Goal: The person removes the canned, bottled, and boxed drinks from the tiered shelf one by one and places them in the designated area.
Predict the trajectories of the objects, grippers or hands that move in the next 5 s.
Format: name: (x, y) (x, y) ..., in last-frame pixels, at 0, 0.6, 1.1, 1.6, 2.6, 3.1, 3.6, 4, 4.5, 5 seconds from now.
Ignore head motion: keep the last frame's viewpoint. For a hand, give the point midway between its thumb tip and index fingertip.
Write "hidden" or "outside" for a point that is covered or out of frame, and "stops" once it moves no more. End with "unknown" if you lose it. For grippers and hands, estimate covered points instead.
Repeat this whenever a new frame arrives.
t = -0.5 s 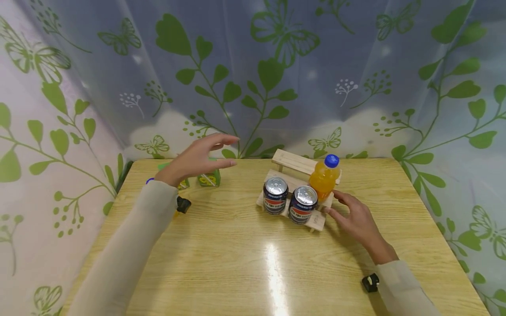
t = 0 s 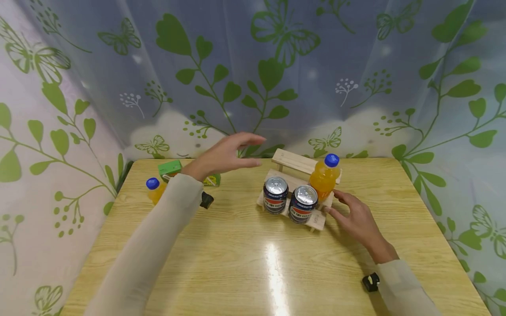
orange soda bottle with blue cap: (324, 177) (324, 177) (324, 177) (324, 177) (324, 177) (325, 177) (330, 174) (330, 169) (318, 157) (294, 147)
left hand: (263, 152) (284, 155) (301, 159) (313, 163) (327, 171) (327, 170) (331, 166) (331, 161) (317, 147) (294, 139)

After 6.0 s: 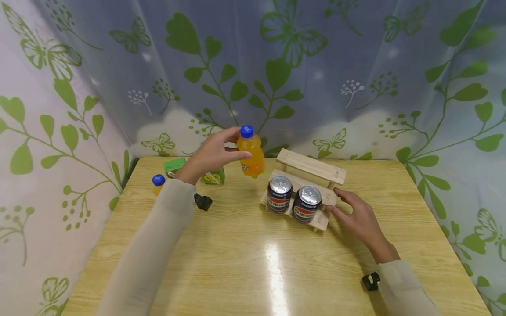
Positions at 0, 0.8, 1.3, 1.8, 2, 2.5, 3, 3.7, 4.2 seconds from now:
orange soda bottle with blue cap: (251, 153) (221, 165) (214, 174) (213, 180) stops
left hand: (252, 145) (222, 158) (215, 164) (214, 170) (215, 172) (214, 174) (215, 169) (229, 156) (247, 158)

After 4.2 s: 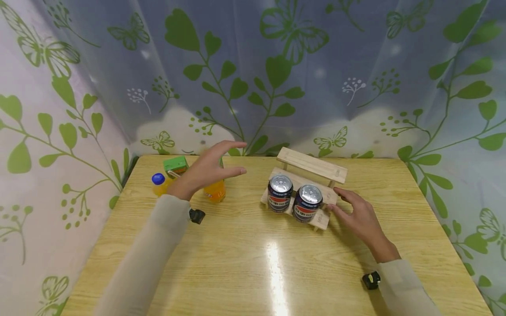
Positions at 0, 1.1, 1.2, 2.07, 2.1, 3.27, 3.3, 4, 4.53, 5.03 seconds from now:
dark blue Pepsi can: (279, 193) (279, 193) (279, 193) (280, 194) (279, 194) (260, 190) (259, 190) (238, 192) (224, 199) (210, 205)
left hand: (247, 157) (280, 181) (281, 182) (283, 186) (283, 186) (264, 183) (263, 183) (242, 185) (228, 192) (214, 197)

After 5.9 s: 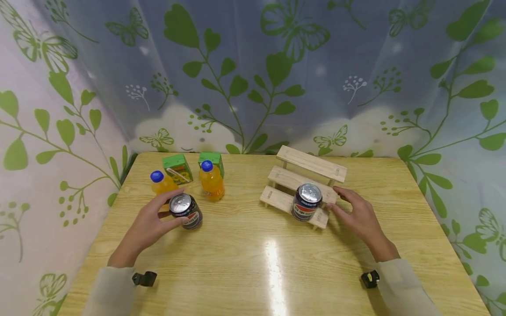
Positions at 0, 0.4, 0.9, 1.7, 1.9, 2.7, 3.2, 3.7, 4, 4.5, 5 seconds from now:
dark blue Pepsi can: (186, 212) (180, 212) (175, 215) stops
left hand: (191, 201) (186, 203) (179, 206) (178, 207) (177, 206) (189, 195) (215, 190) (246, 187) (261, 187) (282, 189) (299, 191)

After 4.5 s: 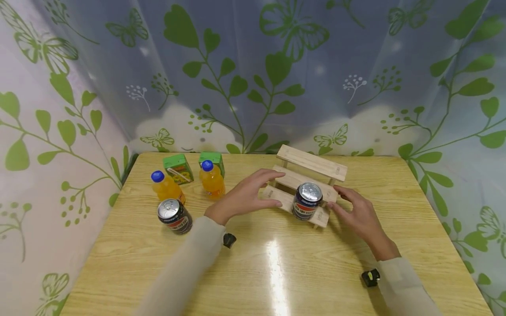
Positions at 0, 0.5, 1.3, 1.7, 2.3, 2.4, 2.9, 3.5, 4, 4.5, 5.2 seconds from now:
dark blue Pepsi can: (308, 201) (308, 201) (307, 201) (307, 201) (298, 196) (293, 196) (269, 195) (249, 194) (234, 196) (224, 201) (220, 204)
left hand: (282, 188) (299, 190) (311, 194) (310, 194) (301, 191) (297, 190) (273, 189) (252, 187) (238, 189) (228, 193) (224, 195)

